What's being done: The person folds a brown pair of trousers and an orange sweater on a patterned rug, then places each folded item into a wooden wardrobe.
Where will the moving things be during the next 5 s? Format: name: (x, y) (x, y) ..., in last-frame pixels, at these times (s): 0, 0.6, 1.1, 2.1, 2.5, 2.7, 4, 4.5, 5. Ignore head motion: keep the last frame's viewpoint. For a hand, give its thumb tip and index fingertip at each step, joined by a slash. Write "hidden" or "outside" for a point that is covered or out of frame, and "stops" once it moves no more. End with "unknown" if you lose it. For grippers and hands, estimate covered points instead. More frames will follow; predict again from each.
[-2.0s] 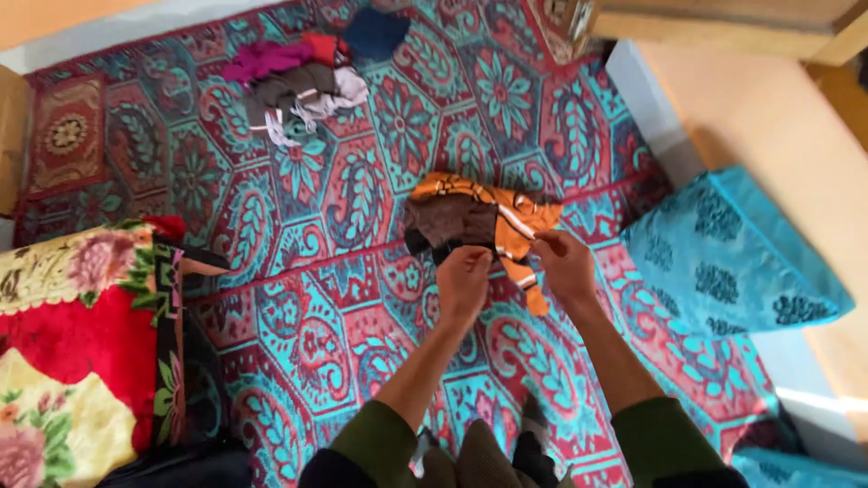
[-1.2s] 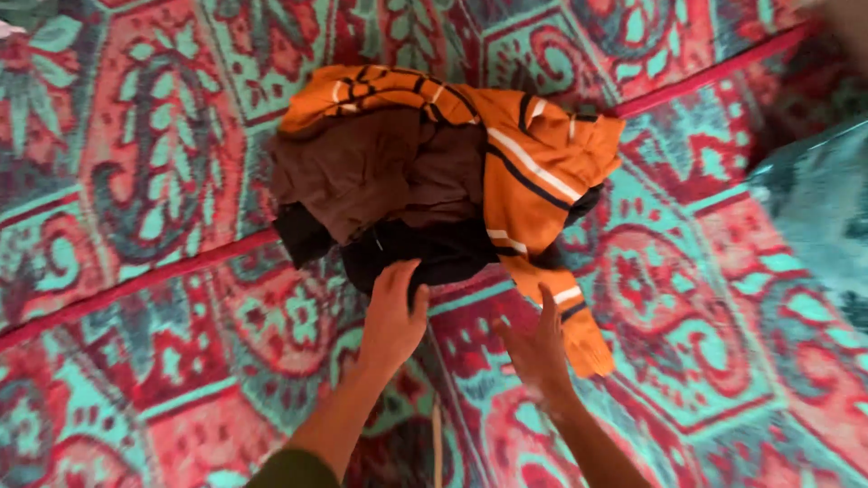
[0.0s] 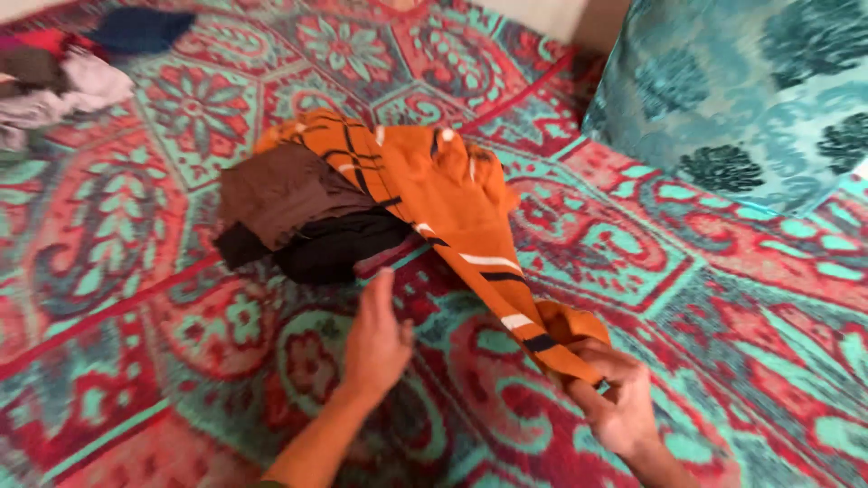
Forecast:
orange patterned sweater: (445, 206) outside outside outside outside outside hidden hidden hidden
brown trousers: (287, 192) (287, 192) (287, 192) (287, 192) (287, 192) (287, 192) (323, 177) (353, 272) (564, 460)
left hand: (405, 325)/(386, 272) outside (768, 419)/(753, 447) (205, 198)/(141, 117) outside/(581, 443) outside (276, 233)/(261, 210) (401, 404)/(399, 396) outside

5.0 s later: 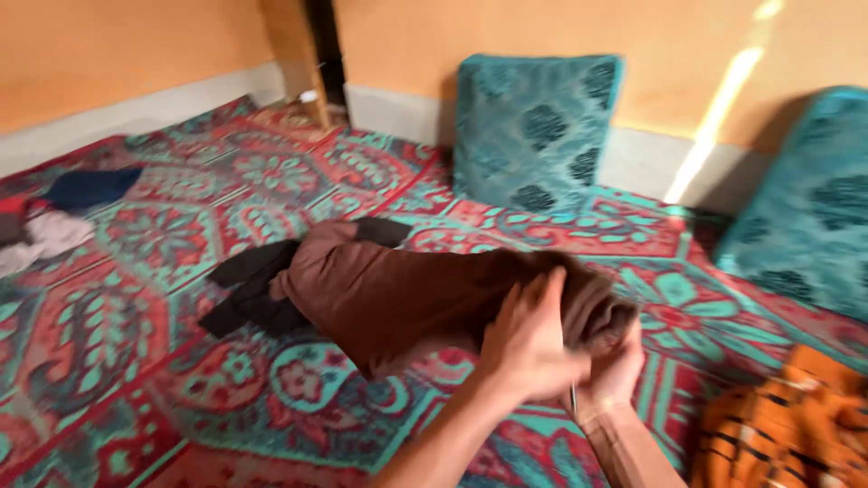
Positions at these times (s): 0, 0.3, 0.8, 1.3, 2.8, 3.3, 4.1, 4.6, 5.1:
brown trousers: (441, 298) (698, 288) (592, 189) outside (418, 349) (435, 351) (411, 363) (423, 435) (429, 408)
left hand: (594, 353)/(560, 270) (659, 78)/(635, 79) (561, 35)/(554, 19) outside (336, 343)/(343, 319) (334, 358)/(328, 357) outside/(299, 469) outside (522, 483)/(519, 455)
right hand: (626, 309)/(612, 305) (630, 340)/(663, 302) (501, 335)/(528, 322) (600, 139)/(622, 83) (503, 351)/(493, 325) (514, 335)/(488, 304) (569, 362)/(568, 357) outside/(648, 468) (644, 422)/(650, 421)

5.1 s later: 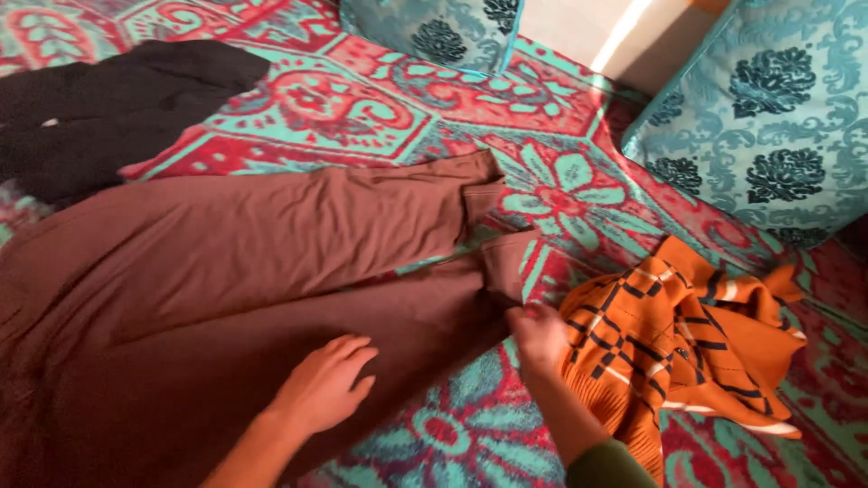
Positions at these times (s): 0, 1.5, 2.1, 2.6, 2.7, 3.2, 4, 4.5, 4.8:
brown trousers: (258, 305) (332, 267) (300, 296) (317, 292) (315, 297) (313, 307) (295, 317) (295, 317) (324, 280)
left hand: (370, 378)/(374, 349) (378, 336)/(353, 298) (44, 461)/outside outside outside outside (215, 390)/(215, 354) (280, 251)/(281, 236) (302, 231)/(293, 210)
right hand: (513, 313)/(520, 310) (505, 266)/(505, 246) (306, 447)/(296, 404) outside outside outside (248, 425)/(240, 386) (459, 215)/(509, 227) (544, 215)/(541, 224)

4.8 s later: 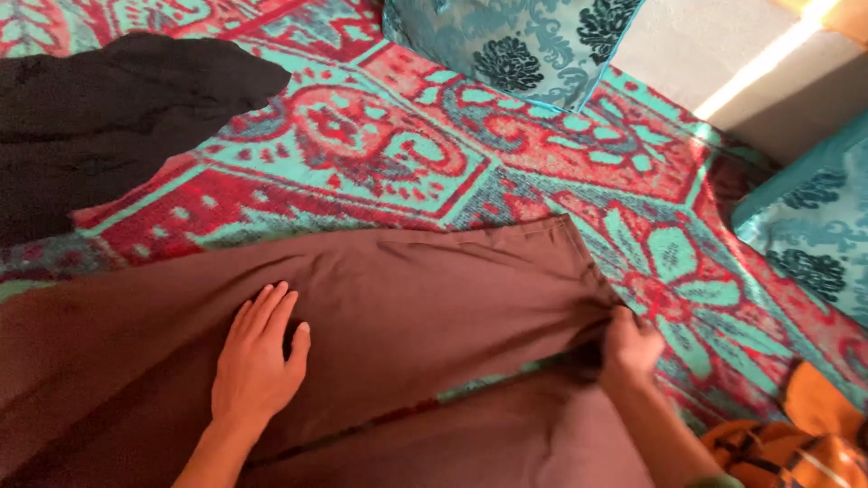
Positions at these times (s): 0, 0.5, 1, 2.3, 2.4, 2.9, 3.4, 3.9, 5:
brown trousers: (325, 366) (327, 365) (336, 373) (278, 413) (269, 411) (269, 411) (269, 411) (269, 411) (280, 389)
left hand: (301, 328)/(292, 293) (300, 334)/(288, 289) (304, 336)/(284, 285) (7, 347)/outside (47, 353)/outside (42, 380)/outside (90, 476)/outside (94, 461)/outside (2, 394)/outside
right hand: (622, 313)/(614, 320) (475, 289)/(475, 256) (551, 229)/(562, 220) (269, 348)/(282, 305) (268, 348)/(282, 305) (261, 359)/(297, 293) (188, 319)/(183, 279) (110, 344)/(107, 311) (281, 311)/(317, 281)

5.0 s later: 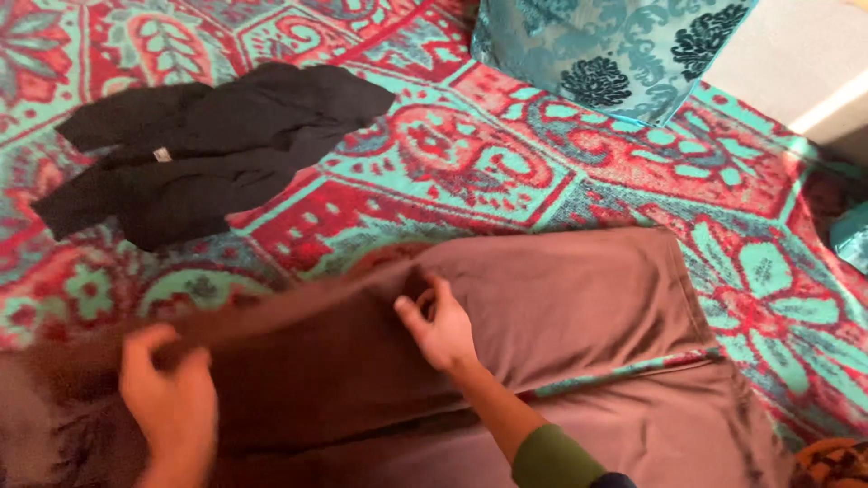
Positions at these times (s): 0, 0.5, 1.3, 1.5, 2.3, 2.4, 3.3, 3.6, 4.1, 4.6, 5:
brown trousers: (380, 373) (428, 449) (438, 448) (371, 458) outside outside outside outside outside outside outside
left hand: (198, 356)/(173, 333) outside outside outside outside outside outside/(370, 463) outside/(366, 464) outside/(368, 458) outside outside
right hand: (401, 302)/(423, 278) (541, 368)/(560, 370) outside/(549, 457) outside/(580, 458) (733, 481)/outside outside outside/(817, 482) outside (720, 441)/(746, 446) outside outside

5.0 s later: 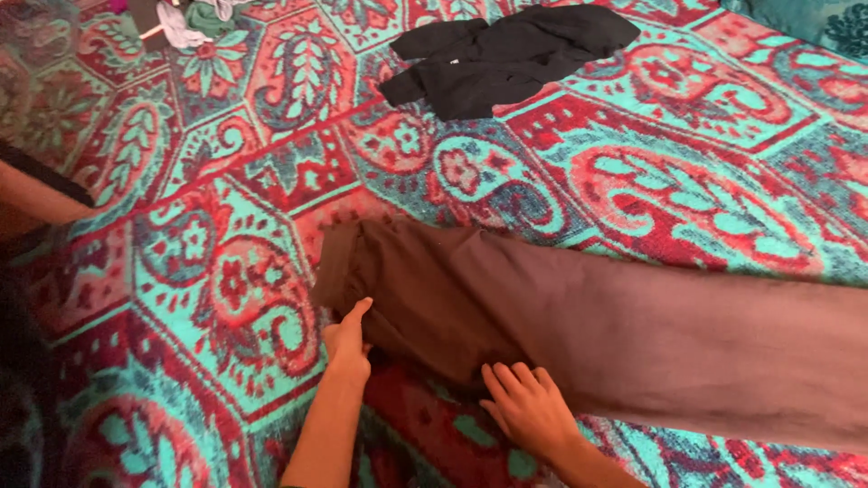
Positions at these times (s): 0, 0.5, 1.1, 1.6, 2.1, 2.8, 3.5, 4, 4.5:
brown trousers: (590, 332) (572, 347) (543, 342) (534, 329) (571, 333) stops
left hand: (369, 300)/(364, 318) (327, 302)/(287, 334) (298, 331)/(284, 332) (312, 342)/(269, 314) (397, 303)/(396, 270) (404, 289)/(393, 257) (373, 340)/(369, 302) (541, 293)/(534, 255) (704, 325)/(716, 289)
right hand: (481, 403)/(485, 367) (502, 286)/(504, 276) (513, 222)/(523, 213) (376, 384)/(362, 364) (457, 317)/(474, 272) (485, 271)/(490, 234) (498, 376)/(501, 326) (689, 310)/(699, 274) (838, 340)/(848, 309)

